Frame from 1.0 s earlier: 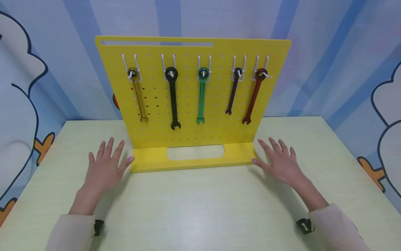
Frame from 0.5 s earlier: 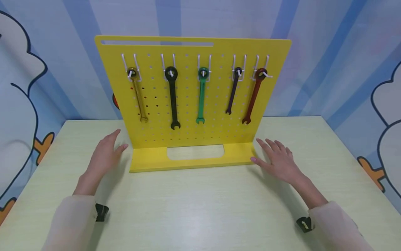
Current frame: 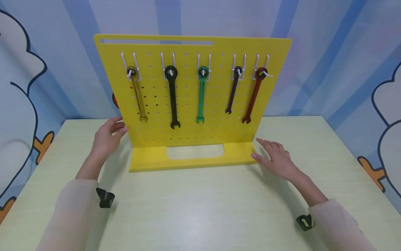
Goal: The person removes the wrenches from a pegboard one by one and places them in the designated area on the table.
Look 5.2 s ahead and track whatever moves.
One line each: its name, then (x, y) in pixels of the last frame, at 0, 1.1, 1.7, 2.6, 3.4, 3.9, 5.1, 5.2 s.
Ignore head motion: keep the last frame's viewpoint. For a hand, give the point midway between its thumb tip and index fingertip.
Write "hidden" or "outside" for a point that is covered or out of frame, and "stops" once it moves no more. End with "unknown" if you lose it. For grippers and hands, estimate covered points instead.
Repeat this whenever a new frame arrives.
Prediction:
red wrench: (254, 96) (254, 96) (254, 96) (254, 98) (258, 103) (260, 104) (265, 112) (265, 113)
right hand: (250, 145) (252, 120) (252, 103) (251, 101) (252, 105) (254, 106) (258, 114) (257, 116)

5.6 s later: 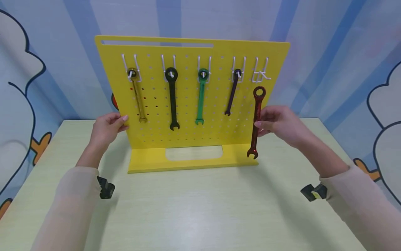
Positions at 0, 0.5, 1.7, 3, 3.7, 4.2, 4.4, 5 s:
red wrench: (256, 123) (244, 140) (216, 163) (188, 184) (173, 192) (162, 198) (158, 201) (152, 206)
right hand: (250, 124) (239, 138) (213, 158) (188, 177) (175, 184) (165, 189) (162, 191) (156, 195)

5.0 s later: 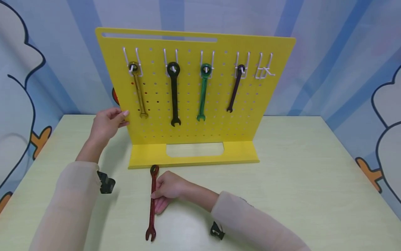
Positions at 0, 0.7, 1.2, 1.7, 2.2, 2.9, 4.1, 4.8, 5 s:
right hand: (157, 192) (157, 192) (160, 188) (166, 181) (173, 174) (183, 163) (210, 133) (228, 115) (232, 110)

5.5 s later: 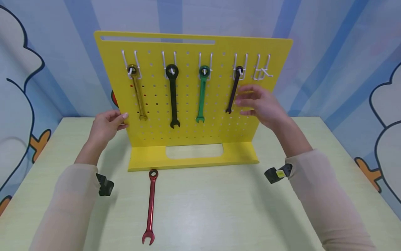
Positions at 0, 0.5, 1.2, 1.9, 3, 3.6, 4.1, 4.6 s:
purple wrench: (234, 90) (234, 90) (234, 94) (235, 96) (238, 100) (238, 102) (236, 103) (228, 114)
right hand: (234, 99) (231, 96) (232, 96) (231, 99) (234, 102) (234, 103) (232, 105) (224, 114)

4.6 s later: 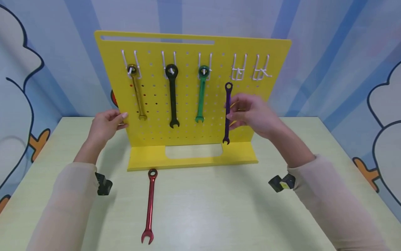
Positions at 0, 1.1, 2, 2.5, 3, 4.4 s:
purple wrench: (227, 114) (200, 161) (178, 186) (172, 191) (168, 194) (167, 195)
right hand: (224, 114) (199, 155) (179, 178) (173, 182) (170, 184) (174, 180)

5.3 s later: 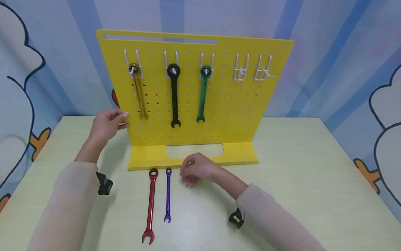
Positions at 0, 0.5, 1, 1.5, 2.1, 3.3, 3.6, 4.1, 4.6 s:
right hand: (181, 171) (184, 165) (186, 156) (193, 141) (200, 124) (205, 101) stops

